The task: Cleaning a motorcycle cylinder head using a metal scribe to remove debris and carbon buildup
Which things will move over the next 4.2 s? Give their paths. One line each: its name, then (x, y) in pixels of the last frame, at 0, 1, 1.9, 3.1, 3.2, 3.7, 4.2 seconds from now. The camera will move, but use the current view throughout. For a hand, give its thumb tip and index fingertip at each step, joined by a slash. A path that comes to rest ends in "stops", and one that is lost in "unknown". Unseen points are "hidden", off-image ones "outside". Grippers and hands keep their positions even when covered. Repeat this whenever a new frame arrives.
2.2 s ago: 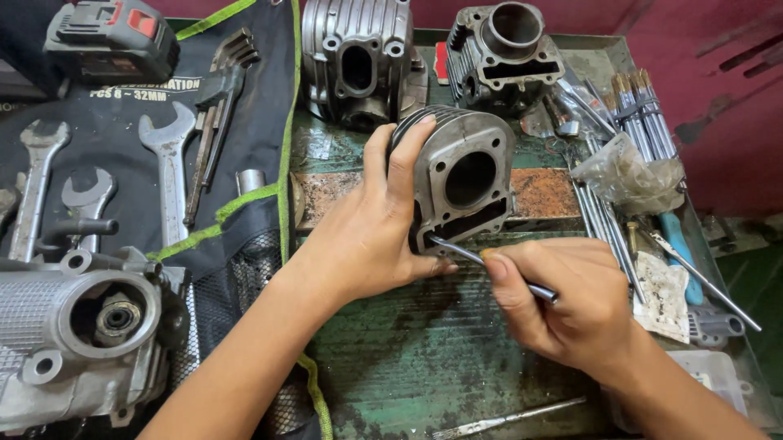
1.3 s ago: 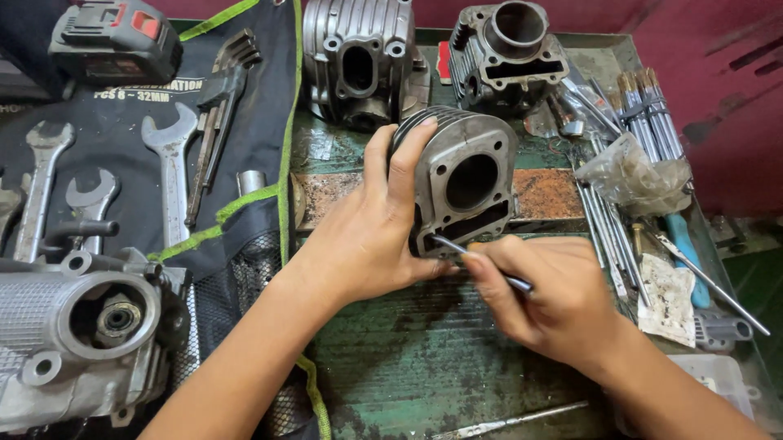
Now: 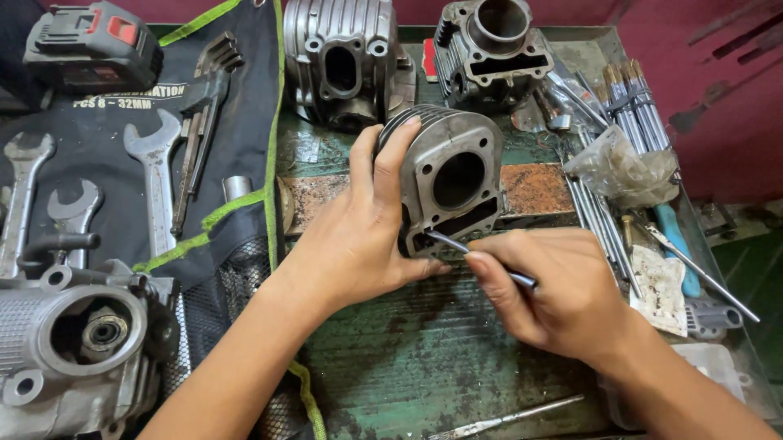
thin metal scribe: (480, 258) (456, 266) (454, 260) (510, 284) (511, 273) (509, 288) (524, 277)
right hand: (480, 261)/(477, 257) (439, 291)/(433, 248) (443, 275)/(430, 244) (560, 320)/(524, 280) (558, 319)/(524, 274) (563, 325)/(525, 285) (576, 302)/(542, 273)

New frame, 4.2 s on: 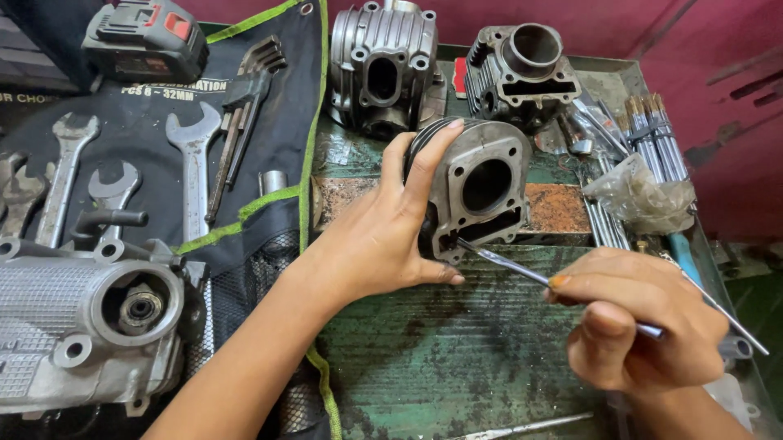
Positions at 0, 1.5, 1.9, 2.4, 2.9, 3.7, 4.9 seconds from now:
thin metal scribe: (558, 286) (499, 263) (498, 263) (509, 275) (495, 262) (521, 286) (525, 297)
right hand: (611, 311)/(573, 284) (499, 272)/(481, 254) (495, 271)/(480, 253) (518, 287)/(497, 274) (495, 278)/(480, 256) (561, 312)/(520, 281) (564, 335)/(526, 297)

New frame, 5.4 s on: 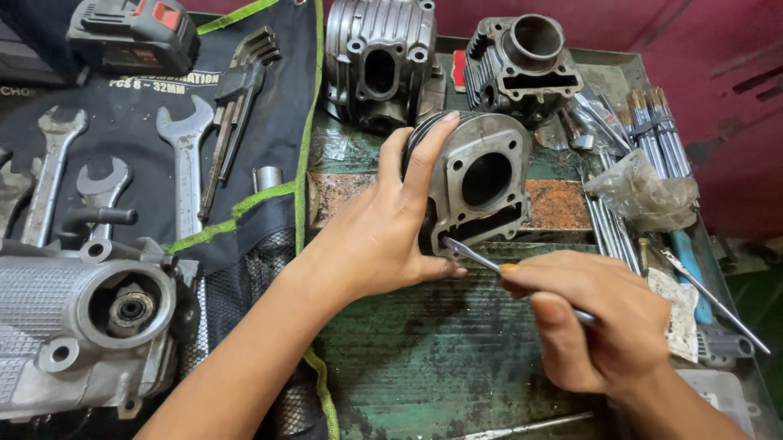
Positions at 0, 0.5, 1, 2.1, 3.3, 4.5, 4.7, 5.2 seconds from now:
thin metal scribe: (519, 279) (514, 284) (487, 302) (494, 308) (570, 291) (528, 279) (548, 267) (551, 255)
right hand: (542, 301)/(513, 272) (527, 314)/(509, 283) (481, 337)/(484, 306) (494, 346)/(497, 313) (607, 310)/(585, 293) (552, 298)/(537, 281) (561, 275)/(549, 272) (554, 258)/(546, 259)

